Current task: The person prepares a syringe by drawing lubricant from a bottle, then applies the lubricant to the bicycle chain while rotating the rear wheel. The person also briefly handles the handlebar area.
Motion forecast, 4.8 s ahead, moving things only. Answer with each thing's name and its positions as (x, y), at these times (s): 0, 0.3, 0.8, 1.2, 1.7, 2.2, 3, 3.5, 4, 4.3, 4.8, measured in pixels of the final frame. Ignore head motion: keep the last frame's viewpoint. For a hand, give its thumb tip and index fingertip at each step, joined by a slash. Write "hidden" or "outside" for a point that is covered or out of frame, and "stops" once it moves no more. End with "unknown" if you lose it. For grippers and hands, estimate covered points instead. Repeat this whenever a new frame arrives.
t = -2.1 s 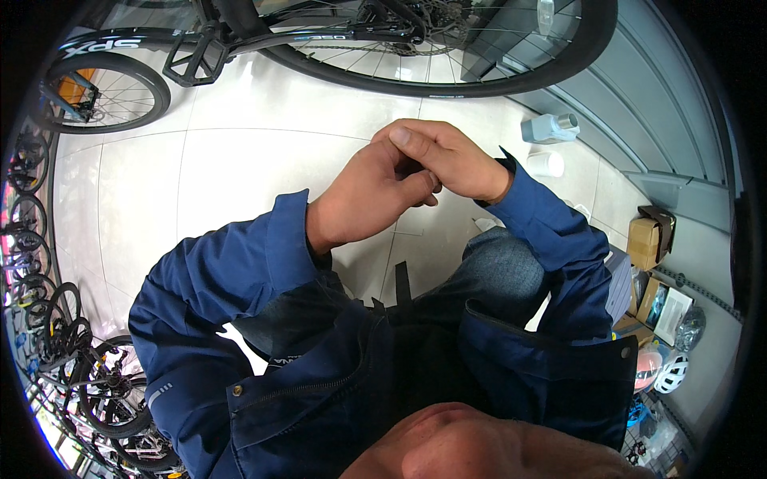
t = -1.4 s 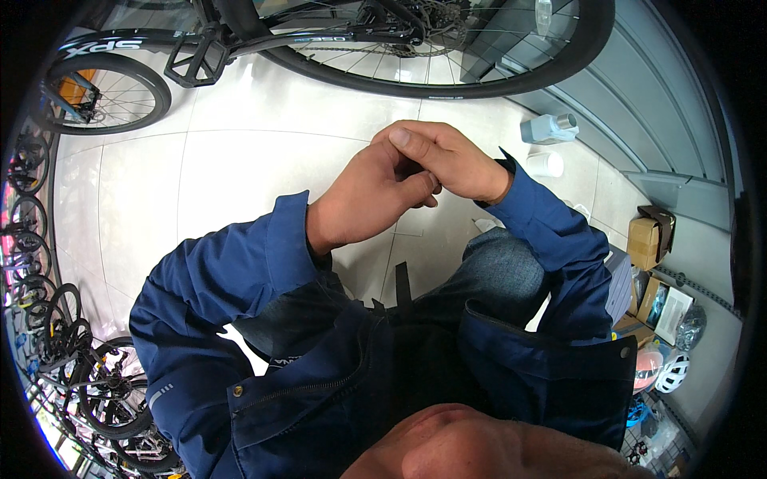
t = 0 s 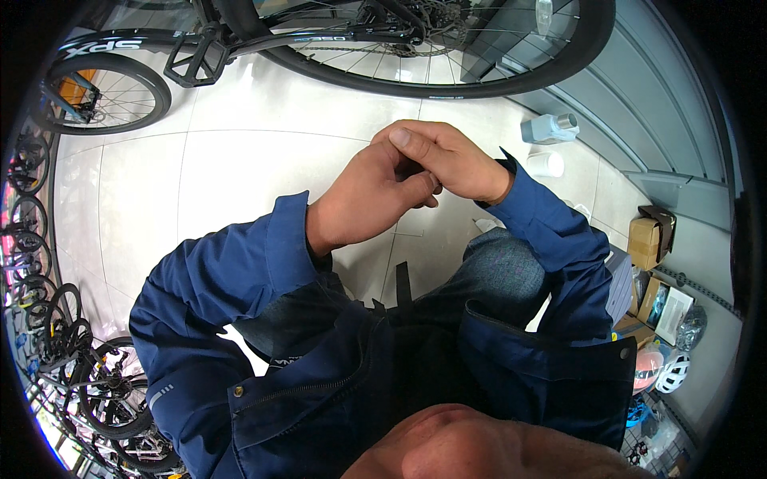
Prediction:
left hand: (437, 175)/(434, 165) (438, 175)/(433, 165) (437, 174)/(434, 164) (435, 174)/(432, 164) (436, 176)/(435, 164) (436, 175)/(433, 165) (440, 191)/(436, 156) (387, 164)/(395, 110) (413, 154)/(415, 117) (449, 152)/(445, 130) (442, 161)/(446, 158)
right hand: (398, 131)/(377, 153) (397, 132)/(377, 153) (398, 131)/(377, 151) (398, 131)/(377, 152) (398, 131)/(377, 153) (398, 131)/(377, 151) (409, 120)/(379, 149) (419, 115)/(408, 107) (462, 161)/(466, 143) (500, 208)/(507, 187) (454, 208)/(459, 188)

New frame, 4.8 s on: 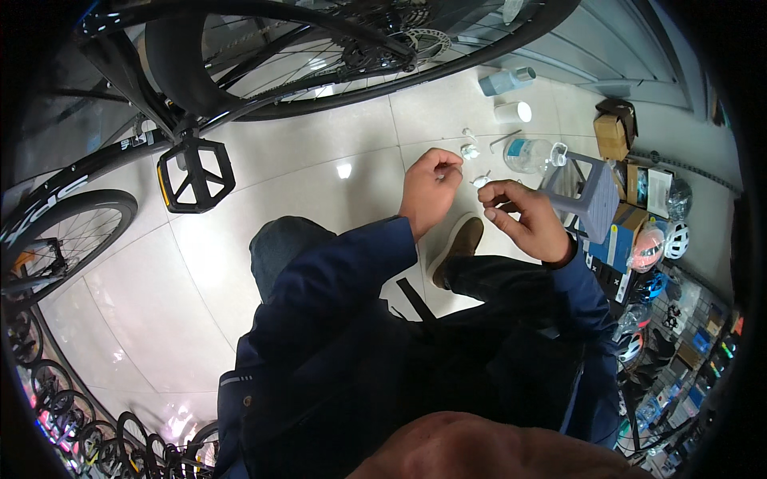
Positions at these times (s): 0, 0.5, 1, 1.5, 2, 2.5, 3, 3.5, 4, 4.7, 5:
right hand: (492, 213)/(488, 195) (477, 200)/(471, 178) (469, 192)/(459, 171) stops

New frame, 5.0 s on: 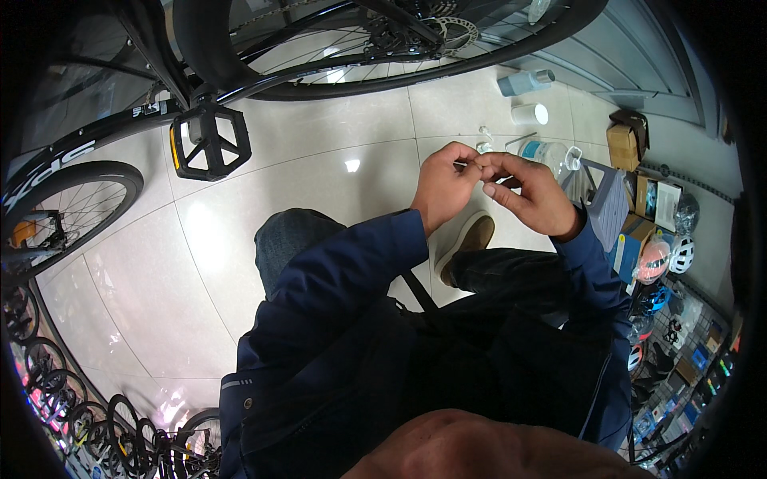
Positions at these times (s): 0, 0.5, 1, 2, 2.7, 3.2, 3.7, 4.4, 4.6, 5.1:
left hand: (477, 167)/(479, 161) (478, 164)/(479, 160) (478, 166)/(478, 161) (477, 166)/(479, 161) (477, 165)/(478, 161) (476, 166)/(478, 161) (476, 166)/(478, 161) (445, 151)/(447, 143) (426, 144)/(426, 139) (422, 161)/(421, 158)
right hand: (490, 189)/(481, 161) (491, 191)/(482, 163) (493, 189)/(482, 161) (491, 190)/(481, 160) (491, 188)/(481, 161) (490, 189)/(480, 159) (490, 189)/(480, 163) (577, 137)/(571, 118) (581, 145)/(575, 133) (501, 199)/(505, 190)

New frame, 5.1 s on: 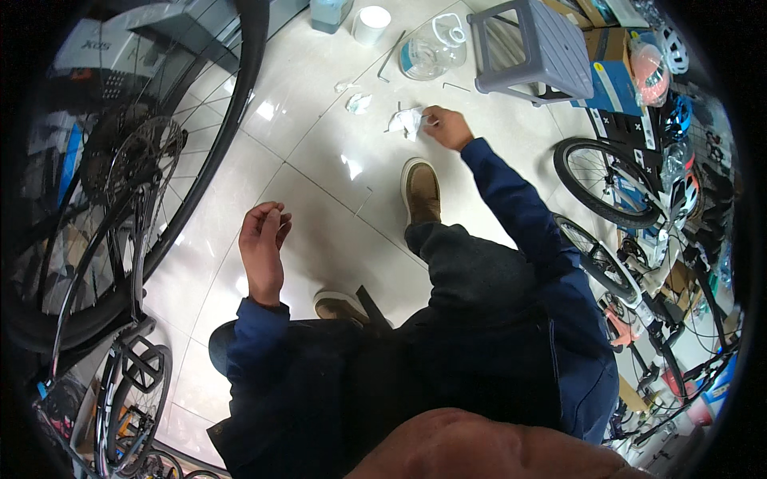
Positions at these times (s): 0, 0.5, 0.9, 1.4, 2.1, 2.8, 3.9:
crumpled white tissue: (407, 121) (374, 122) (360, 126) stops
left hand: (272, 213)/(275, 205) (274, 198)/(280, 194) (249, 177)/(246, 171) unknown
right hand: (425, 128)/(423, 114) (389, 122)/(390, 113) outside unknown

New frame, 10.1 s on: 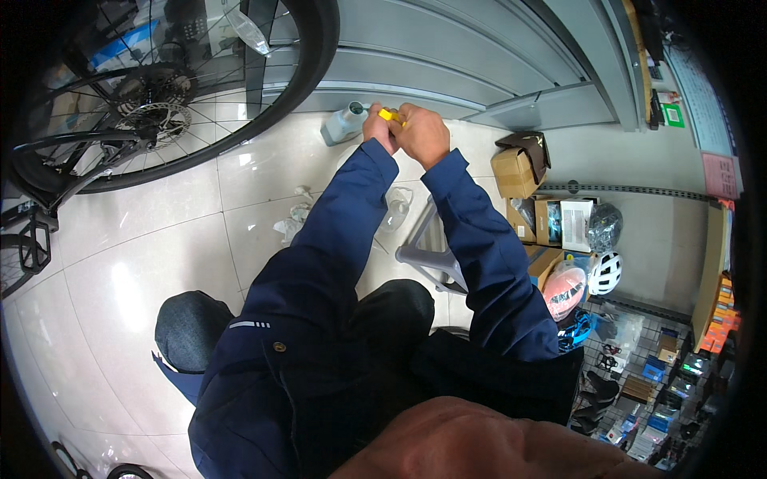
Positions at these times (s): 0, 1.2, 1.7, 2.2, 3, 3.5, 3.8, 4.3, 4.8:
syringe with yellow plunger and tube: (386, 115) (385, 114) (398, 124) (404, 135) (394, 161) (385, 168) (384, 162) (399, 145) (392, 132)
left hand: (375, 101)/(385, 108) (375, 101)/(384, 108) (381, 106)/(393, 114) (387, 126)/(402, 127) (387, 146)/(396, 147) (378, 151)/(388, 150) (375, 147)/(385, 150) (383, 132)/(399, 137) (381, 124)/(395, 128)
right hand: (390, 123)/(401, 120) (388, 121)/(402, 119) (404, 134)/(423, 134) (419, 148)/(428, 157) (411, 184)/(389, 186) (395, 188)/(381, 191) (392, 184)/(379, 187) (410, 159)/(408, 164) (400, 144)/(407, 136)

